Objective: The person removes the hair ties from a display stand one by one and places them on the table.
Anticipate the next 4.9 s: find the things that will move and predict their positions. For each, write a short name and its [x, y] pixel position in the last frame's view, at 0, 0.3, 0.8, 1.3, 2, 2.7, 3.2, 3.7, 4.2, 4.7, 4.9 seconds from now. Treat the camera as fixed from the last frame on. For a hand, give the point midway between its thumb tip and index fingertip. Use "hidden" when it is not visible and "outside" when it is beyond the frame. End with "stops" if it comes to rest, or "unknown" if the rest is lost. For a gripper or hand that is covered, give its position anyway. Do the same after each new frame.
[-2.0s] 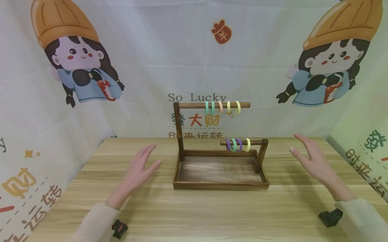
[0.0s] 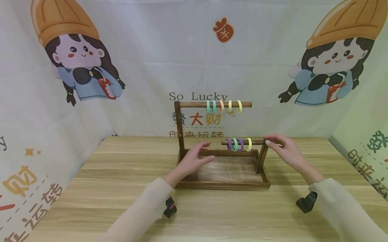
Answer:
purple hair tie: [230, 145] [230, 145] [230, 145] [229, 144] [225, 143] [214, 144] [211, 149] [205, 156] [197, 167] [190, 178] [188, 181]
left hand: [207, 147] [212, 144] [222, 142] [225, 141] [221, 141] [211, 143] [208, 148] [203, 154] [197, 164] [190, 175] [188, 179]

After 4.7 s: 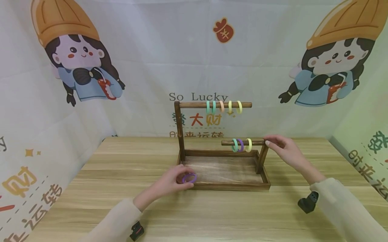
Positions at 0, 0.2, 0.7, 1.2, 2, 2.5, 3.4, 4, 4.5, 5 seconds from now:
purple hair tie: [190, 178] [188, 182] [180, 191] [170, 195] [150, 198] [145, 199] stops
left hand: [190, 175] [188, 180] [182, 187] [173, 192] [155, 195] [150, 196] [163, 180] [189, 169] [202, 162] [212, 153]

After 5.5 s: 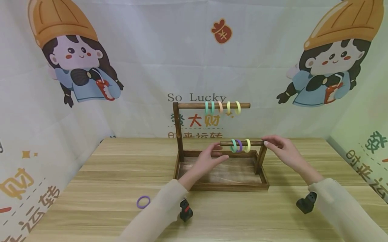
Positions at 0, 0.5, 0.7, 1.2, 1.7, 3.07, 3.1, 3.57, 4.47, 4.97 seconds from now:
mint green hair tie: [234, 146] [234, 146] [234, 146] [234, 145] [230, 144] [211, 151] [211, 151] [205, 158] [189, 180] [177, 193]
left hand: [218, 147] [225, 141] [227, 141] [230, 143] [227, 142] [209, 146] [209, 147] [204, 154] [190, 177] [180, 189]

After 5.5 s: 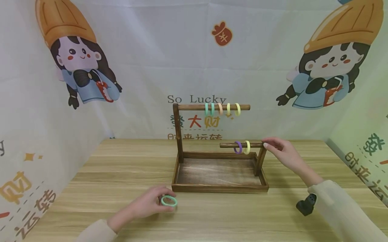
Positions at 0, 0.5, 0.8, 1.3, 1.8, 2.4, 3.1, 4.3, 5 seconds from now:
mint green hair tie: [169, 201] [164, 205] stops
left hand: [173, 197] [167, 201] [165, 201] [167, 196] [185, 191] [199, 175] [205, 152] [226, 144] [232, 144]

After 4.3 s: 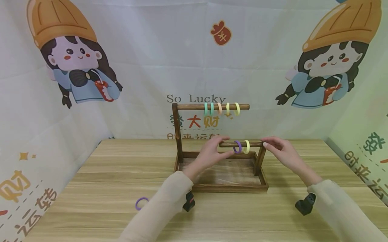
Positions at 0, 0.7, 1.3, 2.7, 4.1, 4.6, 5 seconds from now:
purple hair tie: [238, 147] [238, 147] [236, 146] [217, 145] [203, 162] [198, 171] [196, 178]
left hand: [225, 143] [232, 143] [231, 144] [214, 142] [201, 160] [197, 167] [195, 174]

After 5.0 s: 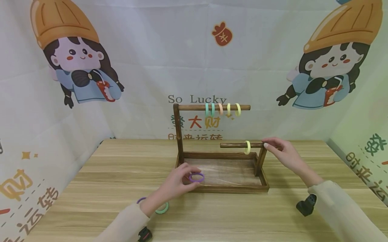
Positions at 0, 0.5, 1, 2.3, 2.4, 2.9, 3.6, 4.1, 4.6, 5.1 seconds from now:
purple hair tie: [196, 177] [193, 188] [189, 200] [186, 208] stops
left hand: [195, 174] [192, 185] [189, 196] [199, 190] [203, 189] [210, 173] [210, 152] [213, 146] [221, 143] [230, 142]

